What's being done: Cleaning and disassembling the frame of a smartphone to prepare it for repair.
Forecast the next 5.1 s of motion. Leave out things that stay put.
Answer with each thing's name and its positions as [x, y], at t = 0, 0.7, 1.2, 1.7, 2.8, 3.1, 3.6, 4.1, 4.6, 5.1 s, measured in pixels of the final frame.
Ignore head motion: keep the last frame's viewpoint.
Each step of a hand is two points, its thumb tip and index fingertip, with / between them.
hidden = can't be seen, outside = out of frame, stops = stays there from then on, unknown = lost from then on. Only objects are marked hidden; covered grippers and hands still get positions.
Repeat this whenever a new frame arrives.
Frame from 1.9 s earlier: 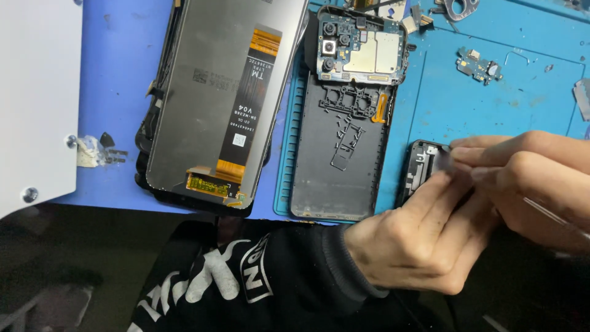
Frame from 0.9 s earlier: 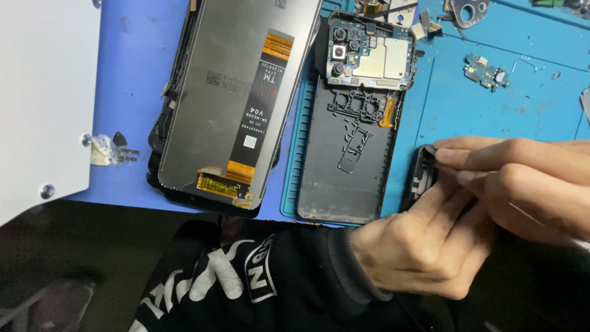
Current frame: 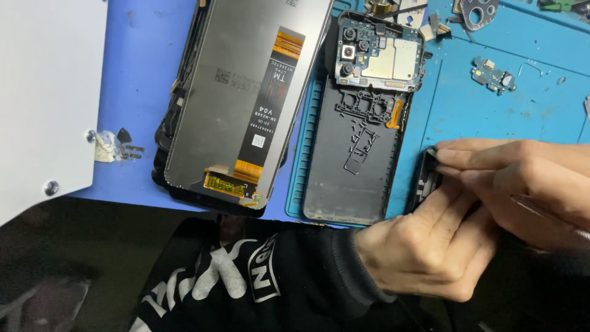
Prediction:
black phone midframe with silver plate: [427, 179] [427, 177] [431, 177] [489, 185] [466, 184] [499, 188] [546, 213] [515, 205] [439, 172] [434, 175]
thin metal scraper tool: [527, 203] [526, 201] [530, 205] hidden [435, 158] [505, 166] [509, 181] [514, 197] [520, 215] [528, 229]
left hand: [467, 246]/[481, 202] [467, 248]/[481, 205] [465, 250]/[477, 210] [480, 236]/[488, 199] [498, 263]/[527, 237] [523, 260]/[536, 230] [515, 246]/[528, 215] [507, 241]/[508, 209] [483, 234]/[490, 204] [484, 236]/[488, 206]
right hand: [461, 160]/[491, 179] [457, 166]/[489, 185] [454, 166]/[493, 186] [494, 155]/[500, 147] [458, 142]/[459, 120] [513, 165]/[520, 143] unknown

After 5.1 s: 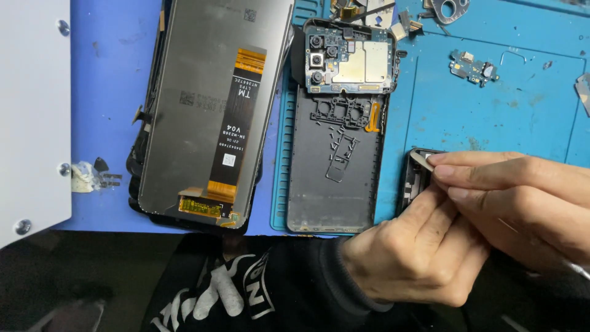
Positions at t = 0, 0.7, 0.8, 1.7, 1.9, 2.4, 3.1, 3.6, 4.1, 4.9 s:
black phone midframe with silver plate: [415, 179] [430, 182] [432, 179] [423, 179] [420, 180] [408, 179] [409, 175] [413, 175] stops
thin metal scraper tool: [512, 226] [526, 245] [533, 246] [500, 222] [525, 242] [500, 226] [496, 218] [499, 218] [506, 216] [508, 214]
left hand: [470, 237]/[470, 206] [469, 259]/[461, 228] [484, 257]/[470, 232] [457, 228]/[465, 214] [464, 259]/[447, 246] [453, 240]/[453, 208] [456, 239]/[458, 204] [456, 242]/[452, 214] [453, 242]/[450, 217] [455, 238]/[456, 208]
right hand: [455, 195]/[464, 186] [457, 199]/[480, 188] [472, 198]/[487, 182] [462, 200]/[468, 187] [459, 200]/[465, 185] [435, 181]/[449, 185] [431, 182]/[449, 181] [435, 183]/[456, 182] [436, 180]/[460, 180] [448, 175]/[461, 173]

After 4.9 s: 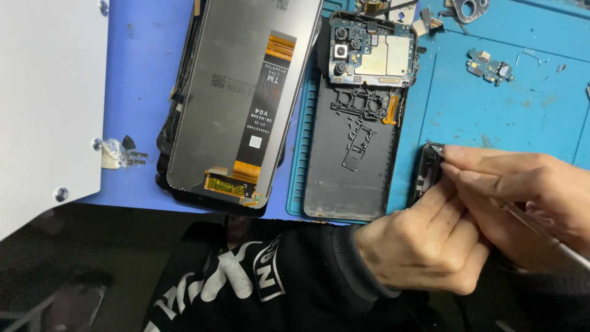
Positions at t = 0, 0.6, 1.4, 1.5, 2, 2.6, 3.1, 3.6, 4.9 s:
black phone midframe with silver plate: [429, 170] [423, 170] [426, 170] [428, 168] [429, 169] [424, 170] [431, 168] [427, 173] [454, 174]
thin metal scraper tool: [521, 215] [511, 220] [515, 224] [519, 226] [518, 228] [511, 224] [522, 226] [518, 230] [545, 228]
left hand: [466, 236]/[470, 207] [469, 235]/[477, 201] [465, 238]/[465, 209] [461, 240]/[461, 212] [464, 240]/[466, 207] [469, 235]/[474, 198] [459, 239]/[463, 209] [471, 248]/[473, 227] [479, 230]/[485, 200]
right hand: [461, 173]/[476, 172] [454, 188]/[470, 183] [446, 180]/[470, 180] [446, 179]/[470, 175] [450, 176]/[474, 177] [445, 183]/[471, 182] [454, 174]/[477, 174] [452, 164]/[473, 162] [485, 184]/[507, 180]

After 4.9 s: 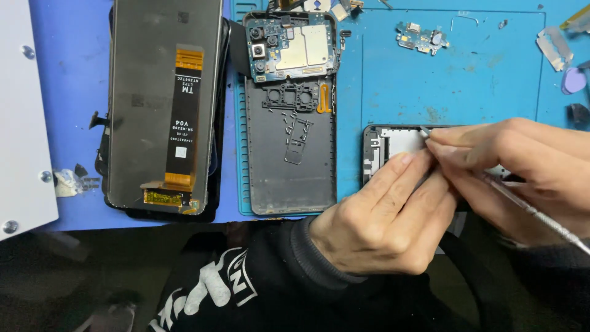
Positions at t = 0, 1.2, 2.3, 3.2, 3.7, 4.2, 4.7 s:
black phone midframe with silver plate: [410, 152] [448, 172] [455, 168] [457, 173] [476, 190] [476, 202] [503, 254]
thin metal scraper tool: [512, 196] [574, 199] [585, 200] [589, 187] outside outside outside
left hand: [441, 206]/[443, 175] [444, 211]/[447, 178] [454, 211]/[455, 177] [457, 221]/[449, 183] [467, 231]/[457, 195] [536, 251]/[578, 201] [576, 286]/outside
right hand: [450, 158]/[468, 152] [501, 162]/[517, 162] [527, 162]/[539, 160] [554, 155]/[553, 153] [546, 168]/[558, 166] outside outside

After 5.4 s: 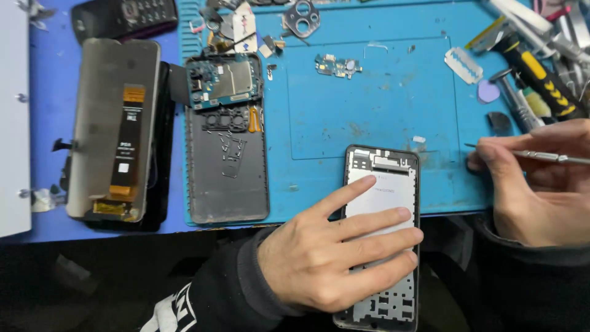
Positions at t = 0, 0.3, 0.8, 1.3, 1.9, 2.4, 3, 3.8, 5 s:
thin metal scraper tool: [544, 157] [526, 174] [504, 221] [475, 237] [489, 205] [492, 204] [493, 226] [494, 207] [480, 197]
left hand: [392, 272]/[409, 262] [389, 261]/[398, 255] [391, 253]/[399, 252] [396, 257]/[398, 256] [393, 259]/[396, 263] [390, 254]/[394, 256] [394, 258]/[394, 253] [382, 258]/[387, 253] [381, 266]/[386, 253]
right hand: [494, 145]/[513, 149] [477, 153]/[499, 156] [448, 185]/[452, 185] [431, 189]/[442, 180] [451, 182]/[459, 185] [443, 173]/[458, 186] [451, 179]/[452, 193] [441, 174]/[452, 188] [451, 181]/[457, 176]

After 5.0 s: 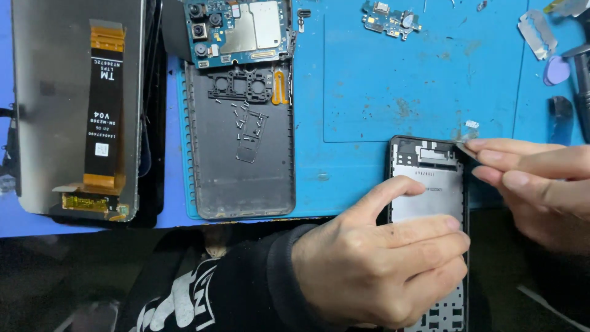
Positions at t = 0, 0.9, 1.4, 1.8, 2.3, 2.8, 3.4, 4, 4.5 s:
thin metal scraper tool: [530, 189] [536, 211] [531, 203] [540, 203] [536, 204] [530, 203] [529, 202] [538, 191] [545, 185]
left hand: [440, 278]/[445, 262] [440, 274]/[446, 263] [437, 273]/[443, 262] [439, 274]/[445, 264] [441, 271]/[446, 261] [433, 271]/[444, 261] [439, 264]/[446, 259] [433, 269]/[448, 260] [432, 269]/[449, 259]
right hand: [493, 167]/[508, 163] [474, 161]/[488, 171] [477, 164]/[484, 171] [482, 170]/[490, 160] [471, 167]/[493, 169] [471, 167]/[488, 164] [481, 170]/[485, 167] [462, 159]/[486, 159] [461, 148]/[480, 155]

